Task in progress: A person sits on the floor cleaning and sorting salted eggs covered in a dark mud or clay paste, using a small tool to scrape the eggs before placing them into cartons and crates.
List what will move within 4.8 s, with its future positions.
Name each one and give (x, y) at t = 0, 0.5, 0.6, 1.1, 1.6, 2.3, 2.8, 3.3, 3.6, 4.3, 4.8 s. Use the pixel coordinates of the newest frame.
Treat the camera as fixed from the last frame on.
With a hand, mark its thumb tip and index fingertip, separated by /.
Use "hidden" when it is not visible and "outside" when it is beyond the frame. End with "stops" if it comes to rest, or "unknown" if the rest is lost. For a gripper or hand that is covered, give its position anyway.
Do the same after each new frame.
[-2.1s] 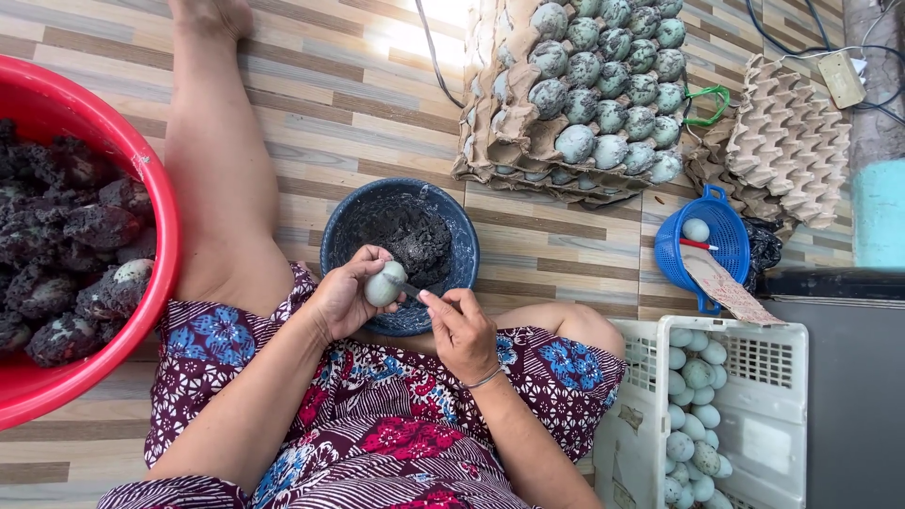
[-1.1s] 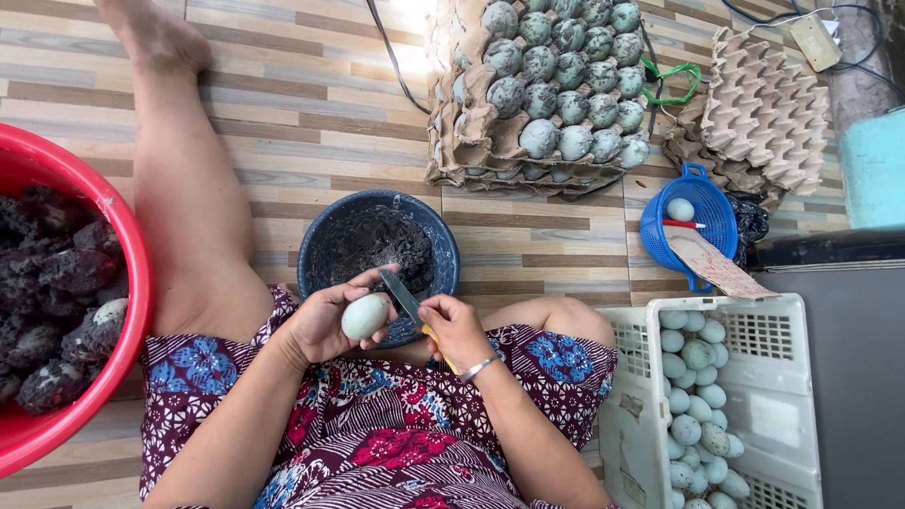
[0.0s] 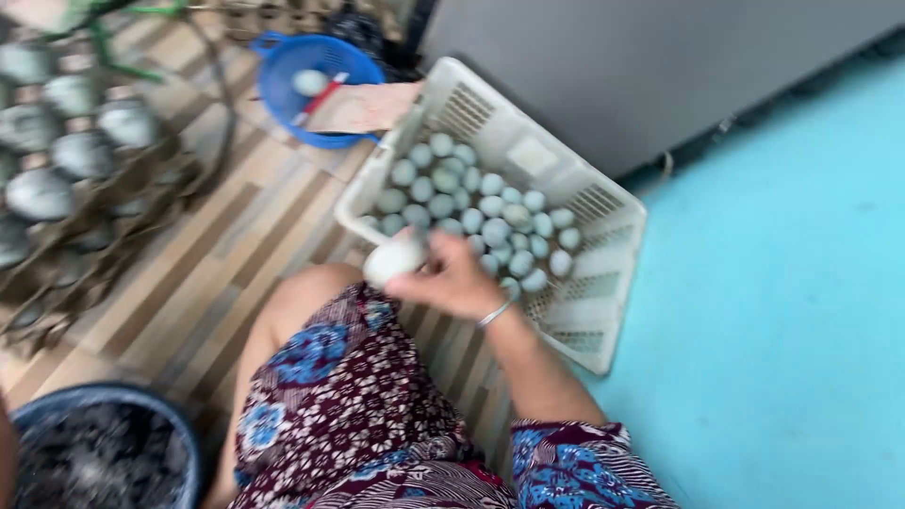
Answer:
pale blue-green egg: (394, 262) (564, 281) (564, 280) (568, 278) hidden hidden hidden hidden hidden hidden hidden
mud-speckled blue-green egg: (40, 194) (40, 194) (40, 194) (3, 242) outside outside stops
small yellow-handled knife: hidden (560, 280) (560, 281) (561, 281) (424, 167) (47, 502) (59, 499) (59, 502) (57, 481) (54, 501) (58, 494)
right hand: (388, 289)/(404, 263) (548, 308)/(569, 297) (549, 308)/(568, 300) (554, 314)/(570, 301) (438, 192)/(426, 162) (101, 465)/outside (112, 464)/(44, 504) (114, 465)/(46, 507) (112, 447)/(44, 483) (107, 472)/(41, 507) (110, 465)/(48, 494)

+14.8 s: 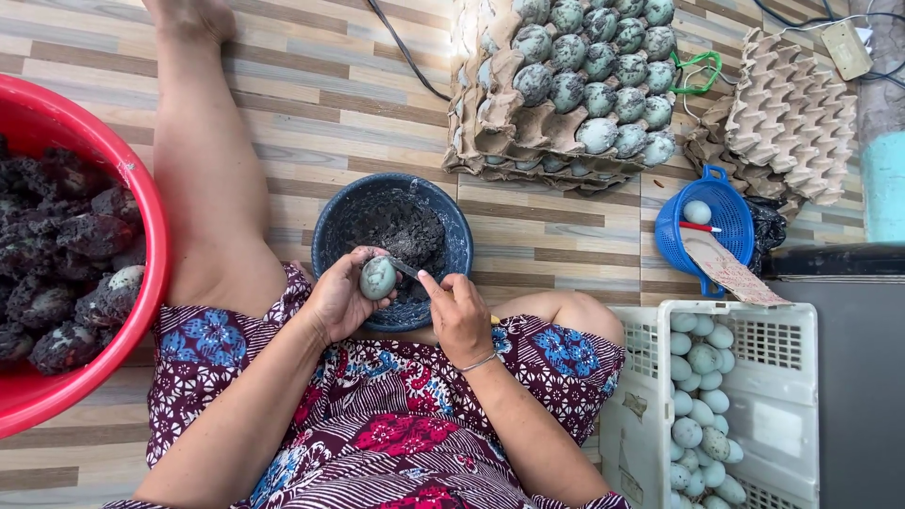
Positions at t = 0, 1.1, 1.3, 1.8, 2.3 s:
mud-speckled blue-green egg: (378, 277) (373, 277) (377, 272) (369, 262) (330, 272)
small yellow-handled knife: (416, 273) (407, 280) (410, 278) (410, 284) (404, 289)
left hand: (363, 252)/(382, 251) (342, 235)/(380, 252) (355, 253)/(384, 246) (368, 284)/(375, 242) (326, 250)/(340, 247)

